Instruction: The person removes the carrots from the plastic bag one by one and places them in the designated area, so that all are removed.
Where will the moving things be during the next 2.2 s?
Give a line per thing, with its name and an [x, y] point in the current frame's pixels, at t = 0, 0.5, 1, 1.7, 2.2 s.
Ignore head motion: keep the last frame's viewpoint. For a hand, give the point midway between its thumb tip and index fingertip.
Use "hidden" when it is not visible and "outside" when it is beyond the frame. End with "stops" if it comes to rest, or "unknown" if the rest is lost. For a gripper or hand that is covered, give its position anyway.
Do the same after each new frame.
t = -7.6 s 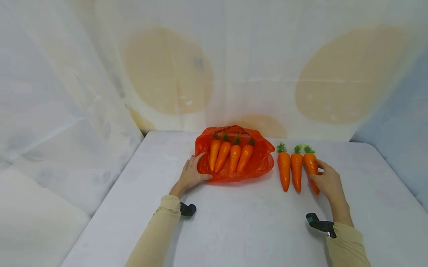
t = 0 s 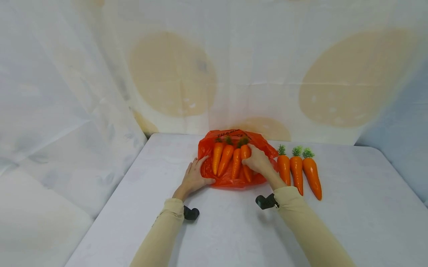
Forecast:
orange carrot with green top: [246, 159] [238, 160] [231, 161] [238, 162] [255, 161]
right hand: [247, 152] [238, 155] [231, 156] [238, 155] [256, 153]

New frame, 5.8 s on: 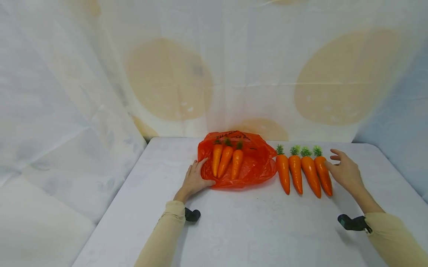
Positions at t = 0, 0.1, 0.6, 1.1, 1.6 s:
right hand: [330, 155] [328, 153] [312, 148] [296, 150] [282, 147]

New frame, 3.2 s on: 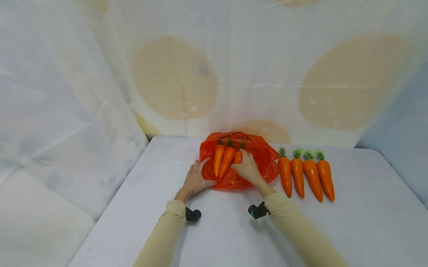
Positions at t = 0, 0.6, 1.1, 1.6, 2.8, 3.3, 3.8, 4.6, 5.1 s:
orange carrot with green top: [238, 161] [238, 160] [239, 162] [240, 162] [241, 162] [240, 164] [237, 168] [229, 177] [233, 175]
right hand: [237, 157] [237, 161] [240, 160] [242, 160] [245, 159] [244, 161] [241, 164] [232, 173] [237, 172]

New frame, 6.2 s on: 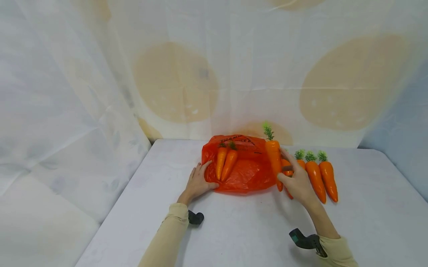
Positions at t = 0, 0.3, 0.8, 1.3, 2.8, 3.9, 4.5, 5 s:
orange carrot with green top: [275, 161] [289, 157] [320, 157] [342, 164] [340, 179] stops
right hand: [280, 160] [294, 156] [324, 156] [346, 161] [346, 177] [327, 164] [299, 156] [273, 156]

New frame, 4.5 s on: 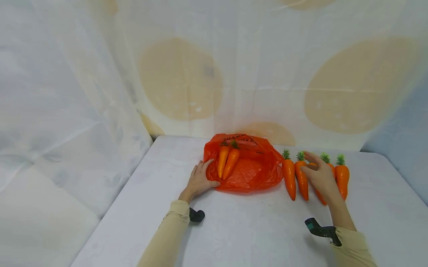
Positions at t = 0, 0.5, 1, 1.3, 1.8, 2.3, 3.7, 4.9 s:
orange carrot with green top: [231, 162] [231, 162] [231, 162] [231, 162] [231, 162] [232, 160] [239, 160] [242, 162]
right hand: [302, 157] [275, 156] [255, 159] [245, 159] [235, 163] [233, 160] [240, 160] [245, 162]

